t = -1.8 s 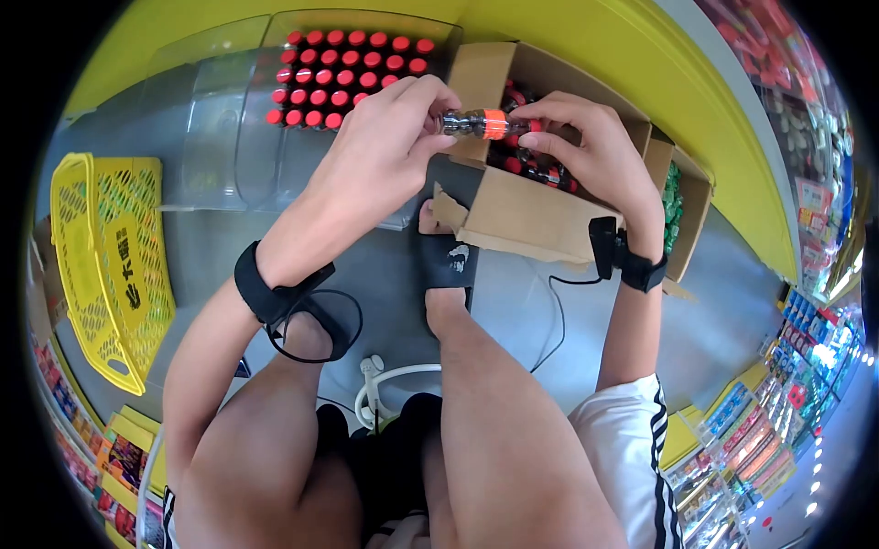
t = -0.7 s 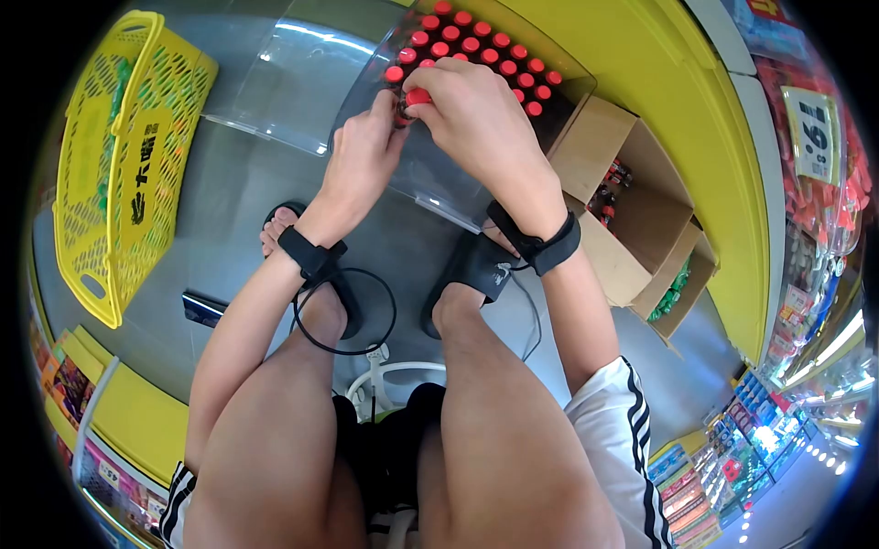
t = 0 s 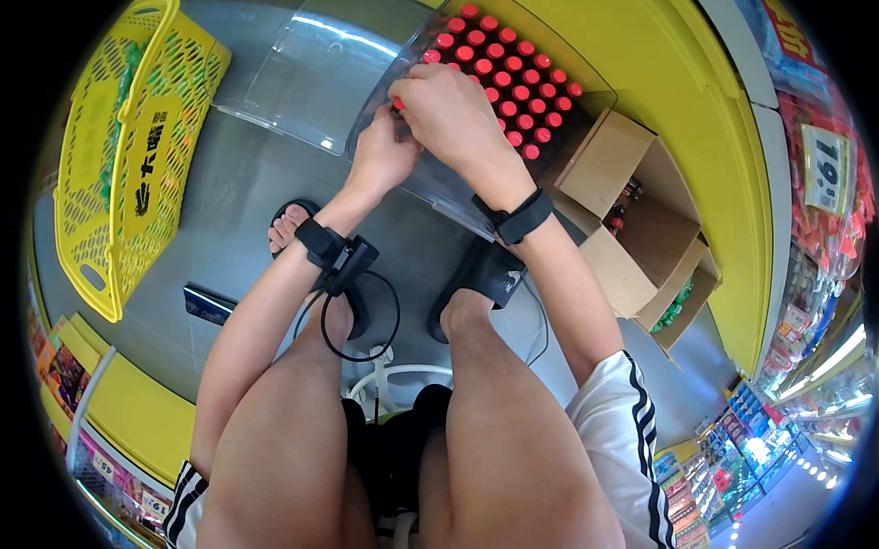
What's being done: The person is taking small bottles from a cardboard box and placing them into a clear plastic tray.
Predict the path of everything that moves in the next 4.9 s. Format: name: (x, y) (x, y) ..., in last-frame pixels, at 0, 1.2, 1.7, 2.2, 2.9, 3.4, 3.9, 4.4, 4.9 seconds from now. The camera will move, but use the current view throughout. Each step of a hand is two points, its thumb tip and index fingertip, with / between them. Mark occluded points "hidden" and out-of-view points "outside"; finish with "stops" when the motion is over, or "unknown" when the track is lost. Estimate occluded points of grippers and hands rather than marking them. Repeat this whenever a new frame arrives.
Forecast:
left hand: (422, 131)/(398, 106) (422, 116)/(426, 101) (421, 110)/(424, 99) (421, 109)/(425, 99) (433, 145)/(439, 143) (597, 208)/(589, 200) (643, 215)/(642, 209) (652, 196)/(652, 192) (628, 180)/(623, 175)
right hand: (413, 102)/(404, 93) (410, 97)/(411, 81) (407, 97)/(407, 79) (407, 96)/(407, 80) (425, 90)/(429, 79) (614, 161)/(617, 152) (657, 200)/(658, 194) (640, 200)/(641, 192) (625, 183)/(622, 161)

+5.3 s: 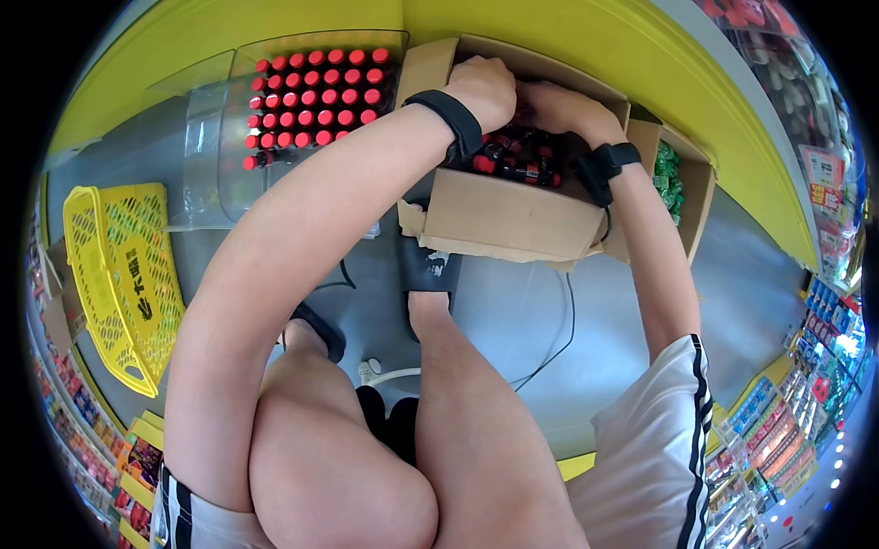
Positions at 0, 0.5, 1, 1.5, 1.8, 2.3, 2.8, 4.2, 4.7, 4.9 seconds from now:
small red-capped cola bottle: hidden hidden hidden (512, 128) (472, 139) (353, 143) (396, 169) (330, 171) (270, 184) (267, 179)
left hand: (491, 94)/(488, 91) (494, 96)/(488, 97) (502, 99)/(502, 97) (470, 144)/(470, 135) (430, 150)/(426, 135) (329, 141)/(335, 129) (376, 169)/(377, 153) (305, 172)/(306, 139) (258, 187)/(256, 165) (255, 184)/(252, 165)
right hand: (516, 113)/(501, 90) (513, 108)/(502, 90) (523, 123)/(513, 99) (535, 139)/(511, 118) (500, 149)/(485, 122) (405, 161)/(399, 132) (456, 180)/(445, 149) (369, 197)/(366, 161) (299, 200)/(295, 174) (286, 192)/(285, 169)

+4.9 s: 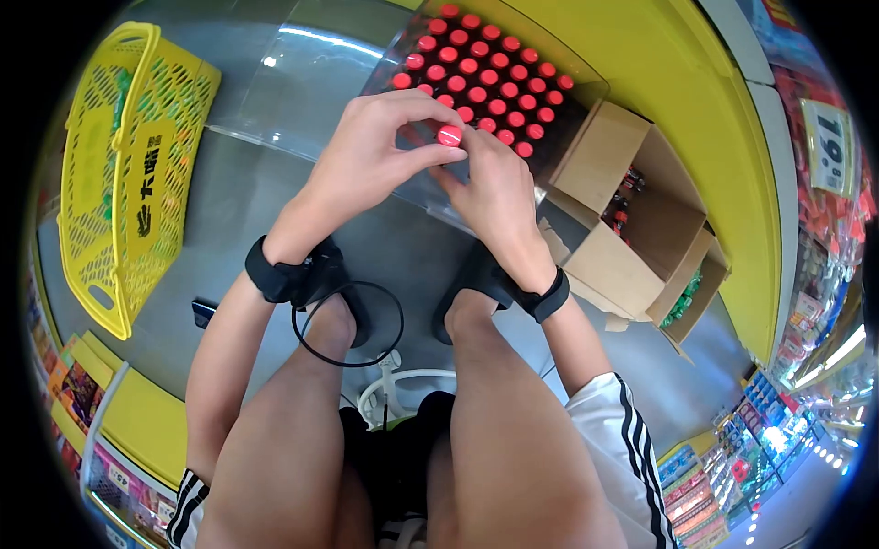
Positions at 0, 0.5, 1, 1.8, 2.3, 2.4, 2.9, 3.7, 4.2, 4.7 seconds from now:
small red-capped cola bottle: (450, 143) (427, 129) (423, 135) (421, 130) (415, 116) (415, 116) (414, 118) (415, 116) (415, 115) (422, 114)
left hand: (453, 144)/(457, 121) (416, 124)/(422, 107) (404, 126)/(412, 115) (406, 123)/(418, 94) (423, 148)/(406, 141) (420, 151)/(403, 146) (424, 166)/(407, 159) (426, 158)/(418, 142) (423, 169)/(420, 135) (436, 171)/(425, 158)
right hand: (440, 162)/(454, 139) (420, 138)/(431, 128) (414, 143)/(420, 132) (412, 142)/(419, 127) (447, 130)/(443, 120) (442, 122)/(444, 111) (417, 119)/(417, 100) (415, 116)/(416, 97) (415, 116)/(418, 95) (446, 107)/(452, 95)

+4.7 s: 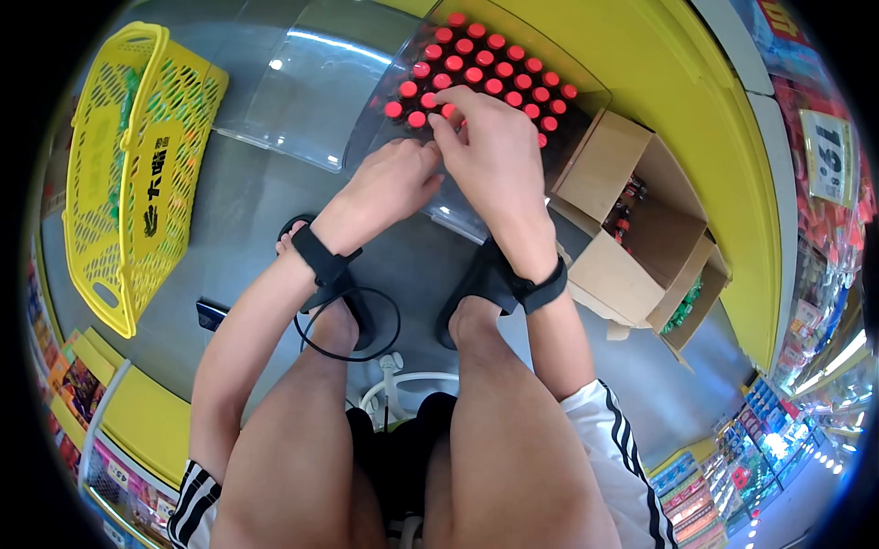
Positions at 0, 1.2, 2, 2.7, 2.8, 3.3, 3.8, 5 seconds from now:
small red-capped cola bottle: hidden hidden hidden hidden hidden (628, 202) (633, 202) (610, 215)
left hand: (435, 177)/(424, 165) (639, 209)/(637, 201) (619, 199)/(615, 194) (611, 194)/(607, 192) (612, 195)/(608, 192) (611, 200)/(607, 196) (611, 201)/(615, 199) (589, 219)/(592, 197)
right hand: (443, 115)/(449, 103) (643, 196)/(643, 180) (617, 190)/(611, 168) (610, 191)/(610, 169) (611, 200)/(611, 178) (623, 224)/(622, 207) (624, 225)/(619, 198) (628, 234)/(630, 209)

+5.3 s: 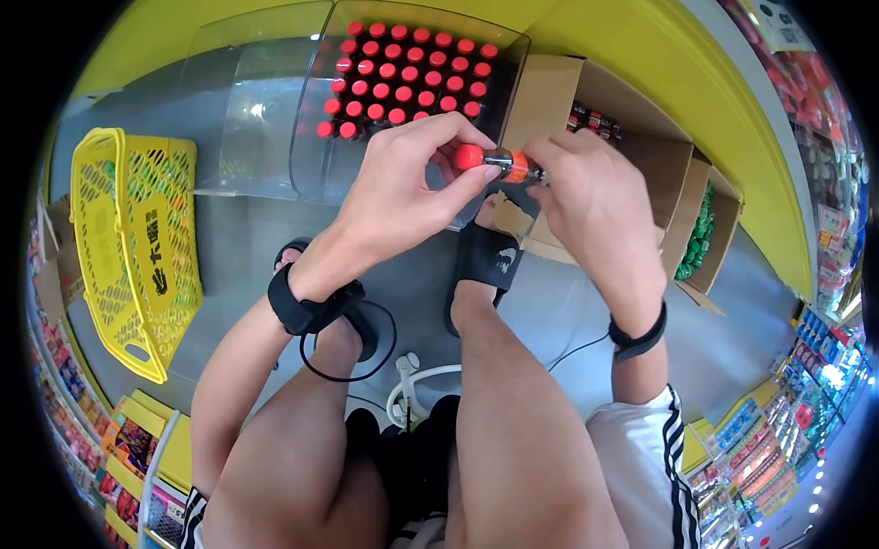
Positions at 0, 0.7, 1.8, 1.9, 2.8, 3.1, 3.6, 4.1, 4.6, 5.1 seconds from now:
small red-capped cola bottle: (504, 165) (437, 165) (372, 159) (373, 156) (373, 146) (371, 142) stops
left hand: (485, 169)/(483, 145) (448, 176)/(431, 156) (372, 170)/(370, 143) (376, 167)/(371, 142) (385, 156)/(381, 139) (380, 158)/(385, 135) (373, 150)/(378, 133) stops
right hand: (548, 171)/(547, 162) (458, 179)/(452, 151) (385, 164)/(373, 144) (385, 162)/(374, 143) (379, 145)/(371, 129) (374, 142)/(365, 124) (380, 143)/(367, 125) (371, 140)/(367, 125) (376, 140)/(366, 122) (374, 142)/(369, 116)

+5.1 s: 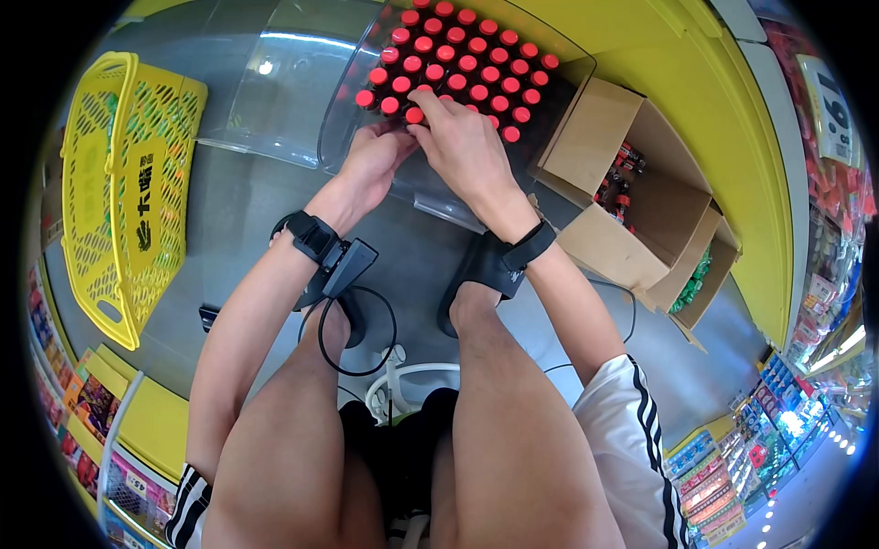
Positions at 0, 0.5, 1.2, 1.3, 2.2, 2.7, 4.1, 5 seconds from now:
left hand: (413, 131)/(419, 117) (412, 132)/(415, 117) (411, 131)/(419, 119) (412, 132)/(420, 120) (414, 133)/(417, 117) (412, 131)/(419, 118) (615, 209)/(616, 194) (615, 184)/(613, 176)
right hand: (417, 126)/(418, 97) (416, 122)/(418, 106) (413, 121)/(413, 105) (414, 121)/(413, 104) (419, 121)/(419, 115) (418, 121)/(419, 113) (661, 187)/(665, 179) (626, 191)/(623, 171)

